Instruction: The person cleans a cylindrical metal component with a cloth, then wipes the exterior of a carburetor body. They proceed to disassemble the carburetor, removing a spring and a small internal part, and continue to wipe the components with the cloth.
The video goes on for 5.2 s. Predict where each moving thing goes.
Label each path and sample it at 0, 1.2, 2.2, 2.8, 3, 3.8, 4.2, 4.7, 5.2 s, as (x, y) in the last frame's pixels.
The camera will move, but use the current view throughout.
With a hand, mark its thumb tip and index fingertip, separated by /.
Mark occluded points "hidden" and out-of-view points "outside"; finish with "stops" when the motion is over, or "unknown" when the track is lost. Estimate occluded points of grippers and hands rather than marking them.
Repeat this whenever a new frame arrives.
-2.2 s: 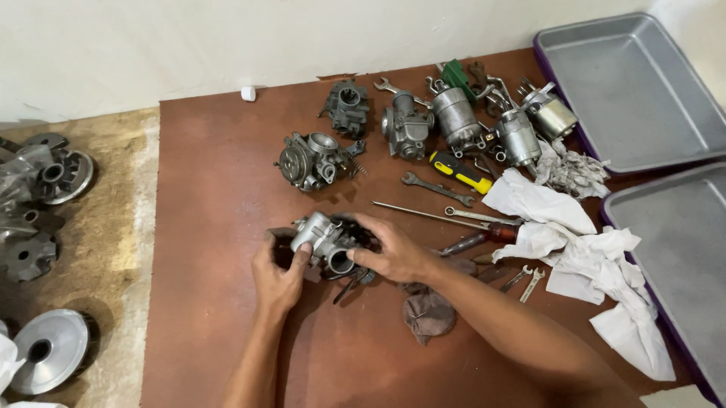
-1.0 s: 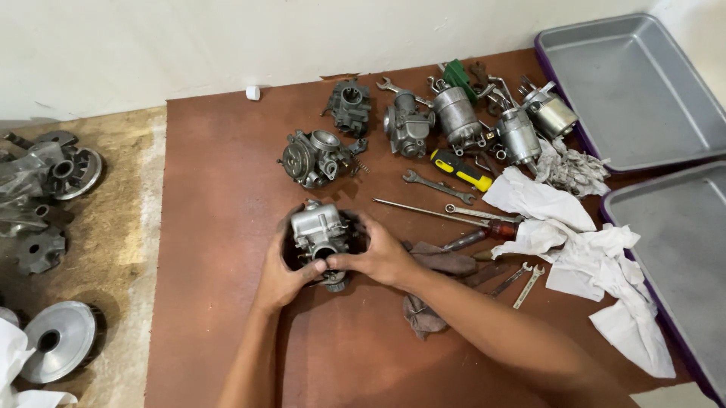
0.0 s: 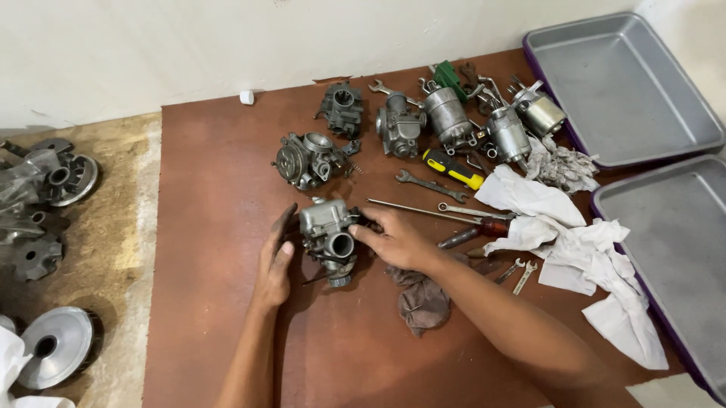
grey carburetor with long neck: (399, 126) (399, 126) (400, 124) (396, 170) (395, 182) (426, 207) (441, 259) (472, 284) (463, 237)
dark round carburetor cap: (396, 100) (396, 100) hidden (366, 134) (364, 147) (399, 159) (430, 215) (483, 257) hidden
left hand: (291, 243)/(294, 205) (290, 241)/(294, 206) (282, 238)/(286, 205) (283, 239)/(287, 206) (274, 236)/(282, 203) (374, 175)/(397, 142) (454, 230)/(431, 209) (479, 270)/(439, 193) (478, 276)/(416, 181)
right hand: (350, 231)/(351, 229) (365, 240)/(361, 206) (399, 142)/(414, 119) (428, 194)/(433, 151) (428, 211)/(432, 167) (467, 241)/(442, 190) (478, 255)/(470, 224) (462, 249)/(466, 249) (504, 183)/(493, 196)

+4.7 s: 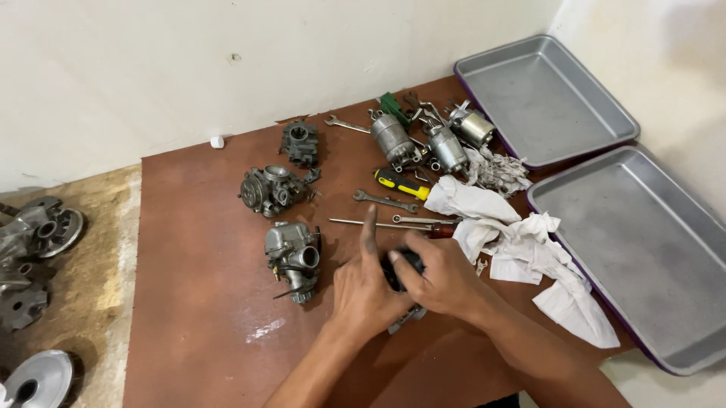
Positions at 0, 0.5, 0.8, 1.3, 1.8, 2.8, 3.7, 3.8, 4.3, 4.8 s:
grey carburetor with long neck: (405, 289) (387, 247) (381, 240) (363, 231) (355, 229) (366, 192) (334, 194) (330, 197) (312, 207) (311, 208)
dark round carburetor cap: (406, 263) hidden hidden hidden hidden hidden (381, 185) (373, 191) (358, 202) (355, 208)
left hand: (418, 278)/(371, 211) (404, 280)/(339, 202) (408, 277)/(331, 203) (386, 260)/(310, 193) (372, 258)/(326, 222) (328, 182)/(340, 177) (300, 183)/(314, 179) (293, 188)/(306, 186) (277, 191)/(291, 195) (282, 193)/(293, 195)
right hand: (394, 259)/(401, 259) (424, 196)/(418, 209) (418, 187)/(408, 204) (400, 182)/(396, 210) (394, 185)/(389, 206) (413, 151)/(410, 180) (373, 203)/(369, 171) (367, 209)/(365, 173) (353, 215)/(349, 188) (346, 220)/(348, 190)

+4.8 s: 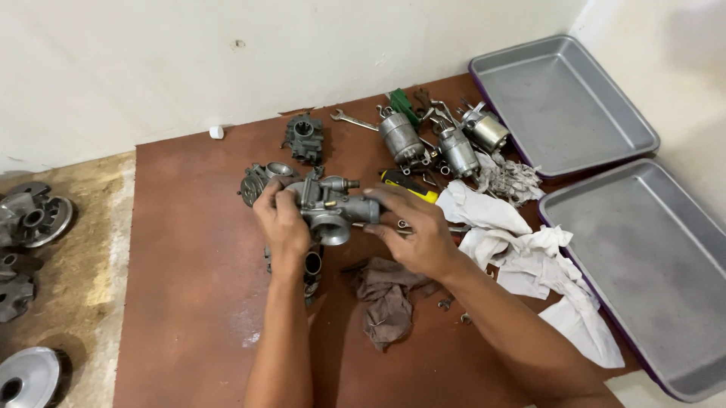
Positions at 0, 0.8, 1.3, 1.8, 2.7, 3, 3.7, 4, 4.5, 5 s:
grey carburetor with long neck: (324, 209) (325, 206) (329, 208) (330, 207) (303, 201) (303, 201) (312, 204) (310, 204) (306, 203) (304, 201)
dark round carburetor cap: (373, 211) (376, 207) (378, 210) (382, 209) (409, 212) (408, 217) (422, 223) (430, 220) (435, 219) (437, 217)
shiny cylindrical throttle slide: hidden hidden hidden hidden (391, 206) (392, 209) (406, 220) (415, 217) stops
long metal coil spring: hidden hidden hidden hidden (366, 201) (367, 202) (377, 208) (381, 206) stops
left hand: (294, 191)/(306, 194) (291, 189)/(306, 188) (299, 190)/(311, 190) (301, 192)/(312, 189) (266, 187)/(281, 183) (268, 189)/(283, 184) (277, 191)/(292, 185) (275, 190)/(290, 184) (270, 189)/(286, 182) (268, 186)/(285, 179)
right hand: (362, 222)/(365, 191) (362, 228)/(367, 187) (375, 217)/(368, 196) (369, 229)/(368, 191) (395, 214)/(395, 186) (396, 212)/(395, 198) (378, 224)/(385, 202) (381, 220)/(391, 194) (384, 221)/(397, 192) (385, 220)/(398, 188)

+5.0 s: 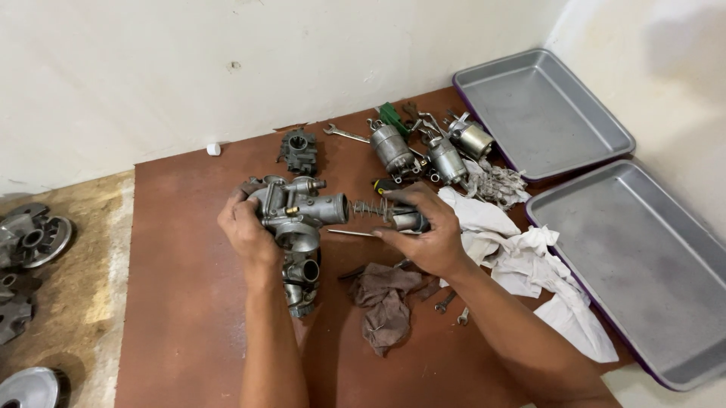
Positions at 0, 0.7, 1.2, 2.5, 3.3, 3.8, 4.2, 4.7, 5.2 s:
grey carburetor with long neck: (295, 211) (289, 213) (288, 212) (291, 213) (280, 213) (317, 217) (334, 203) (348, 206) (348, 212)
dark round carburetor cap: (423, 222) (389, 293) (376, 247) (376, 259) stops
shiny cylindrical throttle slide: (406, 220) (370, 294) stops
long metal coil spring: (370, 209) (368, 209) (370, 209) (380, 208) (367, 240) stops
left hand: (259, 198)/(276, 191) (250, 199)/(267, 194) (248, 200)/(265, 192) (253, 191)/(267, 204) (241, 193)/(251, 211) (282, 188)/(290, 208) (256, 174)/(258, 185) (260, 177)/(276, 176) (268, 173)/(282, 175)
right hand: (374, 227)/(385, 196) (384, 307)/(371, 269) (384, 258)/(372, 232) (391, 211)/(388, 196) (383, 246)/(375, 224) (349, 237)/(353, 201) (362, 215)/(368, 189) (371, 218)/(377, 194) (371, 227)/(374, 200)

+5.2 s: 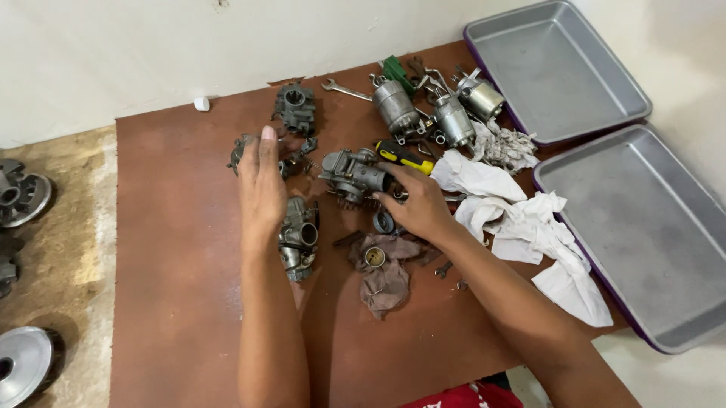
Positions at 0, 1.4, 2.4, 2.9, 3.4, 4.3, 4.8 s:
shiny cylindrical throttle slide: (374, 257) (380, 243) (385, 230) (389, 261) (378, 272) (378, 267) (380, 267)
dirty brown rag: (383, 275) (383, 275) (383, 275) (387, 291) (395, 275) (394, 284) (396, 286)
left hand: (270, 128)/(284, 132) (362, 202)/(353, 181) (397, 248)/(378, 214) (403, 273)/(389, 244) (392, 278)/(373, 260) (380, 286)/(368, 264) (384, 284)/(374, 264)
right hand: (377, 192)/(380, 164) (393, 244)/(382, 230) (394, 225)/(386, 221) (375, 266)/(372, 255) (393, 236)/(390, 231) (391, 262)/(386, 255) (383, 272)/(382, 269)

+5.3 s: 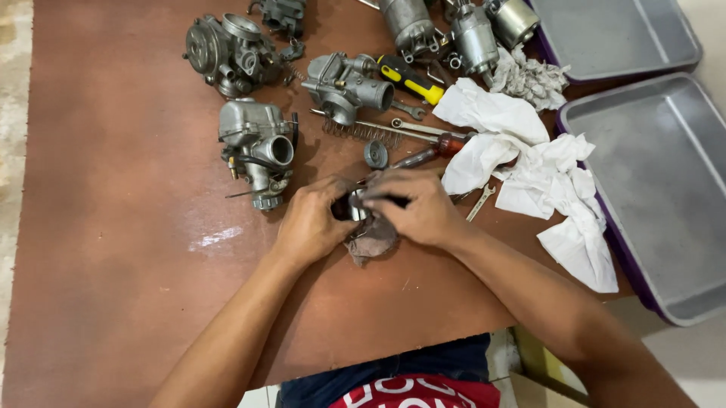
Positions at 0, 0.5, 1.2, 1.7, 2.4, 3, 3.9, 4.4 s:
shiny cylindrical throttle slide: (357, 206) (363, 209) (354, 232) (357, 236) (371, 236) (353, 220) (348, 222) (343, 224)
dirty brown rag: (372, 232) (376, 235) (378, 234) (380, 230) (387, 234) (383, 231) (372, 237) (375, 233)
left hand: (359, 221)/(352, 202) (363, 226)/(354, 197) (369, 247)/(366, 183) (372, 249)/(348, 187) (368, 259)/(357, 209) (362, 250)/(333, 219) (342, 234)/(326, 229) (339, 236)/(327, 233)
right hand: (366, 202)/(362, 201) (374, 200)/(371, 195) (373, 225)/(365, 211) (380, 210)/(370, 204) (385, 213)/(379, 207) (380, 227)/(370, 212) (389, 238)/(352, 206) (397, 256)/(348, 211)

